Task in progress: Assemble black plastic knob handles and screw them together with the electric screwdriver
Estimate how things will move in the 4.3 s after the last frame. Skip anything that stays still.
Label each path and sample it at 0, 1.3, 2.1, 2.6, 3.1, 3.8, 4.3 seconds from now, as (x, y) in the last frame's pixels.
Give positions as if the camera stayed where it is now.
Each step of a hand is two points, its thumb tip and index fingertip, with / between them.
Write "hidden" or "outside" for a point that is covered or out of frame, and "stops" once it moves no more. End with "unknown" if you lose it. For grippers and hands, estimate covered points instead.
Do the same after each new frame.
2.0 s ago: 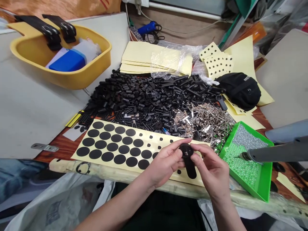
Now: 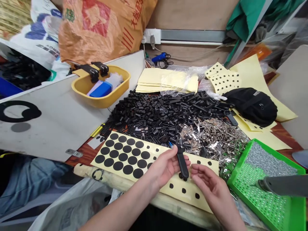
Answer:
black plastic knob handle: (181, 160) (178, 155) (175, 157) (171, 160) (100, 167) (152, 186) (152, 185)
left hand: (176, 146)/(180, 153) (185, 159)/(181, 148) (179, 171)/(176, 147) (177, 164)/(170, 145) (119, 166)/(117, 152) (146, 186)/(159, 183) (148, 183)/(154, 185)
right hand: (192, 174)/(190, 168) (184, 155)/(184, 148) (180, 153)/(177, 150) (179, 151)/(177, 152) (174, 165)/(176, 163) (167, 175)/(168, 177) (164, 177)/(165, 180)

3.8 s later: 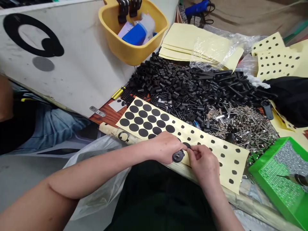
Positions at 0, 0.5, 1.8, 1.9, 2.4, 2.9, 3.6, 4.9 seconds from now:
black plastic knob handle: (178, 156) (178, 155) (202, 152) stops
round black adhesive pad: (186, 146) (184, 145) (224, 151) (225, 152) (211, 150) (209, 149) (208, 149) (206, 148)
left hand: (173, 154)/(186, 155) (175, 153)/(179, 155) (209, 156)/(207, 145) (210, 157)/(207, 145) (207, 156)/(205, 144) (207, 157)/(206, 146) stops
right hand: (190, 149)/(190, 152) (189, 151)/(188, 153) (228, 155)/(234, 146) (230, 156)/(234, 150) (217, 152)/(222, 146) (216, 151)/(221, 145) (214, 151)/(218, 145) (213, 151)/(219, 145)

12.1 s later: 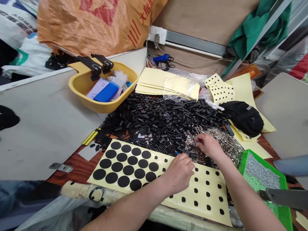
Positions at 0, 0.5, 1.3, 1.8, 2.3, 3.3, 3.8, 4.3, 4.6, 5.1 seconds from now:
thin flat metal strip: hidden hidden (215, 148) (212, 149) (207, 151) (222, 152) (218, 150) (211, 155) (209, 152) (212, 152)
round black plastic disc: hidden hidden (187, 136) (204, 151) (204, 152) (203, 150) (202, 149) (196, 150) (202, 148) (203, 150)
left hand: (193, 171)/(192, 174) (187, 158)/(191, 161) (188, 139)/(191, 133) (206, 148)/(205, 146) (207, 151)/(204, 147) (204, 148)/(205, 145) (203, 147)/(204, 144) (192, 140)/(202, 150) (202, 149)/(206, 148) (203, 146)/(203, 154)
right hand: (198, 143)/(196, 143) (202, 144)/(201, 145) (217, 151)/(212, 146) (217, 148)/(211, 150) (210, 153)/(207, 151) (224, 150)/(222, 152) (216, 152)/(216, 148) (211, 158)/(211, 155) (216, 154)/(213, 152) (217, 155)/(217, 151)

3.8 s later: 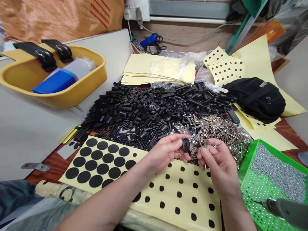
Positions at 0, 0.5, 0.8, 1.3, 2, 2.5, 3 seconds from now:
thin flat metal strip: (207, 146) (197, 152) (195, 148) (197, 148) (193, 148) (192, 149) (191, 150)
left hand: (185, 142)/(190, 138) (176, 133)/(189, 145) (184, 145)/(191, 143) (184, 141)/(187, 151) (183, 139)/(187, 149) (184, 139)/(187, 150) (188, 142)/(185, 151)
right hand: (202, 149)/(205, 143) (195, 156)/(197, 152) (203, 151)/(200, 148) (205, 152)/(204, 147) (200, 155)/(199, 151) (197, 156)/(195, 153) (197, 155)/(192, 152)

